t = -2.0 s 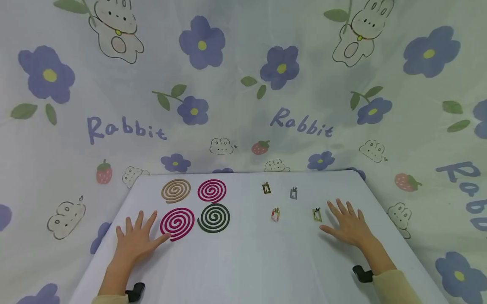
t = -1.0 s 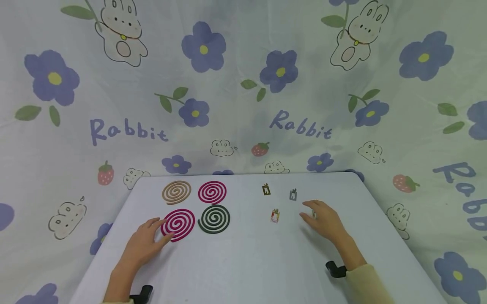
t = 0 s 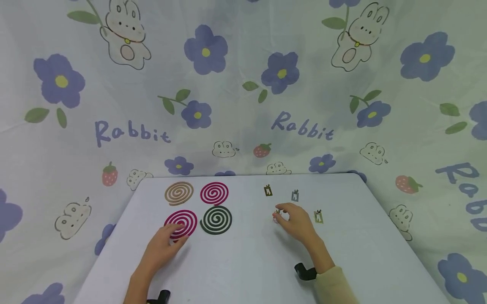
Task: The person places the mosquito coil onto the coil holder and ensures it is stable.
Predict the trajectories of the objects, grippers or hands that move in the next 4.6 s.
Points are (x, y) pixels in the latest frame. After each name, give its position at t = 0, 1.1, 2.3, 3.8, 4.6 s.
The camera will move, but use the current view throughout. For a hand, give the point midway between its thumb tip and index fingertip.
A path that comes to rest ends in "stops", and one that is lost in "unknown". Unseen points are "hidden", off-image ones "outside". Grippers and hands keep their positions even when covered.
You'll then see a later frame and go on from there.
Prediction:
dark green mosquito coil: (217, 220) (217, 220) (217, 220) (217, 220) (228, 216)
left hand: (178, 235) (188, 233) (198, 218) (203, 215) (213, 210)
right hand: (270, 214) (233, 223) (221, 227) (220, 226) (232, 213)

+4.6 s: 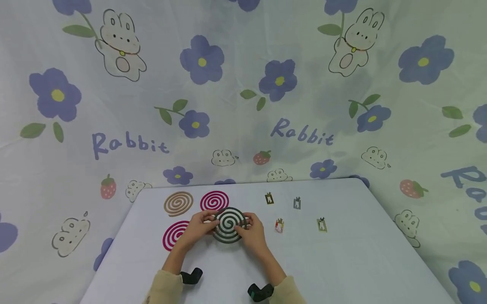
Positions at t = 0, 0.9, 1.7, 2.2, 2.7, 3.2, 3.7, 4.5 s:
dark green mosquito coil: (229, 225) (241, 221) (256, 218) (262, 218) (269, 218) (274, 218) (278, 218) (281, 219)
left hand: (213, 220) (226, 218) (242, 218) (248, 217) (256, 217) (262, 218) (266, 217) (270, 216)
right hand: (233, 223) (245, 218) (259, 215) (265, 215) (272, 216) (279, 215) (282, 216) (283, 217)

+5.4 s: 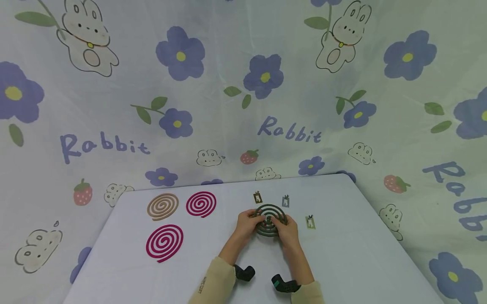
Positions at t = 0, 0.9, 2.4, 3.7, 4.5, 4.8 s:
right hand: (270, 219) (271, 219) (270, 219) (271, 220) (276, 222) (279, 225)

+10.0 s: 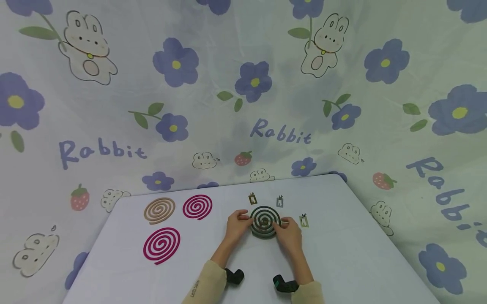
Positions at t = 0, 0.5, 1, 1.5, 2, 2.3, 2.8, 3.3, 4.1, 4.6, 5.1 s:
left hand: (246, 218) (239, 227) (230, 236) (211, 240) (191, 230) (179, 221) (173, 209) (170, 206) (175, 212) stops
right hand: (274, 224) (276, 229) (268, 231) (242, 220) (215, 210) (204, 204) (192, 198) (195, 195) (203, 201) (203, 205) (201, 206)

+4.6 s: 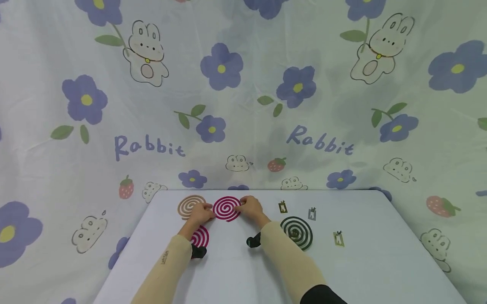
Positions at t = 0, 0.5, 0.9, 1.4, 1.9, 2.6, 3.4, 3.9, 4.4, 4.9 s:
magenta mosquito coil: (227, 209) (227, 209) (229, 208) (233, 203) (240, 200) (252, 202) (265, 206) (271, 202) (276, 182) (279, 171)
left hand: (208, 213) (208, 213) (212, 210) (219, 201) (226, 197) (238, 200) (252, 202) (257, 196) (264, 178) (267, 168)
right hand: (233, 207) (231, 208) (233, 205) (238, 198) (244, 197) (254, 200) (264, 203) (269, 197) (274, 179) (276, 169)

